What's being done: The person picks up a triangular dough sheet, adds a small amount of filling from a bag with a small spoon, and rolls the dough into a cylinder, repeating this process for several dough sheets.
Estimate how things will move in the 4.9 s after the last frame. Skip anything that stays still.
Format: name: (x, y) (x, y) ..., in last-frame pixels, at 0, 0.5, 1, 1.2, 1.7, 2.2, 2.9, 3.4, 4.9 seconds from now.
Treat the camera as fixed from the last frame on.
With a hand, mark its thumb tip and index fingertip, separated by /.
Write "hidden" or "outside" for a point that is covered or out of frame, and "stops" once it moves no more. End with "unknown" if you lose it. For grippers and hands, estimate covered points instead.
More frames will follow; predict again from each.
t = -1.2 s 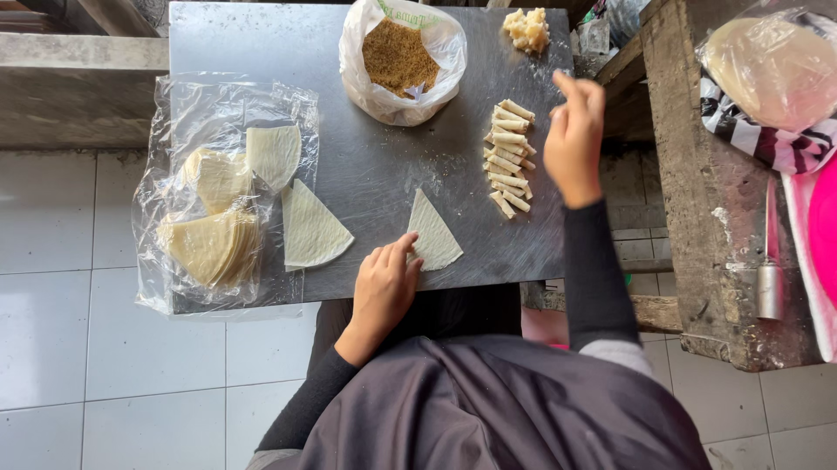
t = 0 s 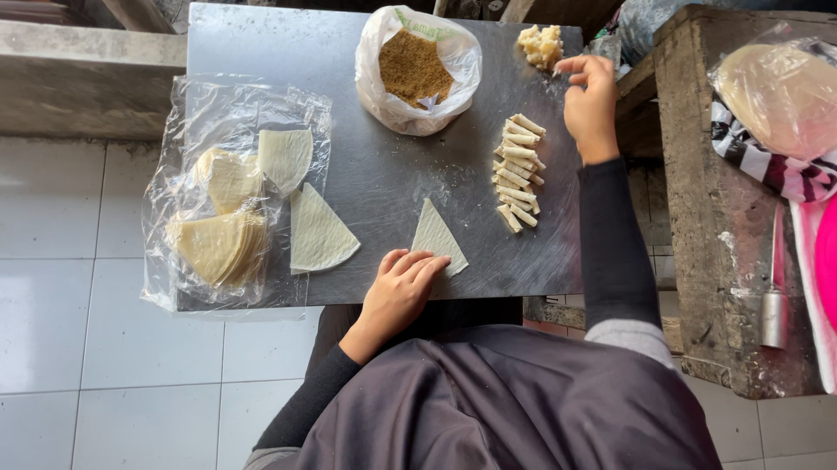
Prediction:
small white plastic spoon: (429, 101) (429, 101) (429, 101) (429, 101) (429, 101) (428, 84) (425, 59) (427, 67) (446, 187)
left hand: (430, 279)/(445, 257) (432, 279)/(447, 256) (430, 278)/(444, 257) (431, 277)/(445, 256) (430, 279)/(445, 257) (432, 281)/(447, 258) (427, 285)/(443, 261) (428, 285)/(442, 261) (418, 271)/(407, 243)
right hand: (573, 92)/(556, 71) (462, 213)/(430, 203) (451, 219)/(427, 202) (441, 224)/(422, 205) (448, 217)/(431, 200) (429, 91)/(450, 42) (433, 60)/(436, 24) (441, 54)/(426, 24) (466, 186)/(477, 144)

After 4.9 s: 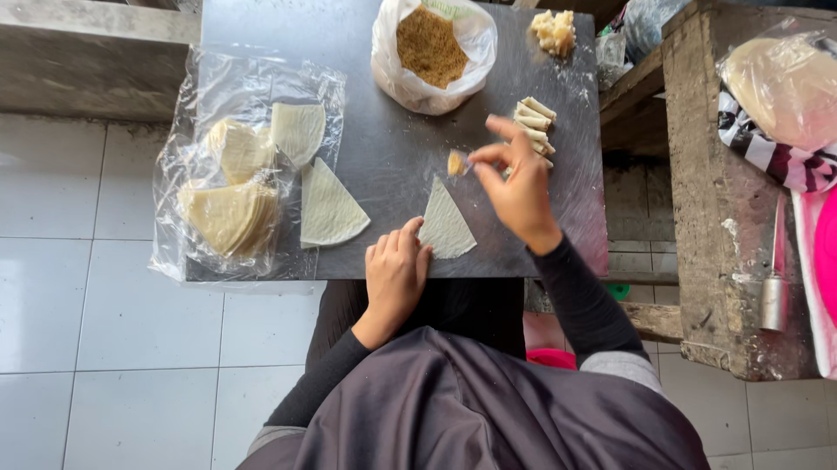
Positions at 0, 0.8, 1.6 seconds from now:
small white plastic spoon: (459, 163) (443, 231) (446, 50)
right hand: (478, 163)/(492, 121) (458, 230)/(439, 200) (465, 48)/(468, 23)

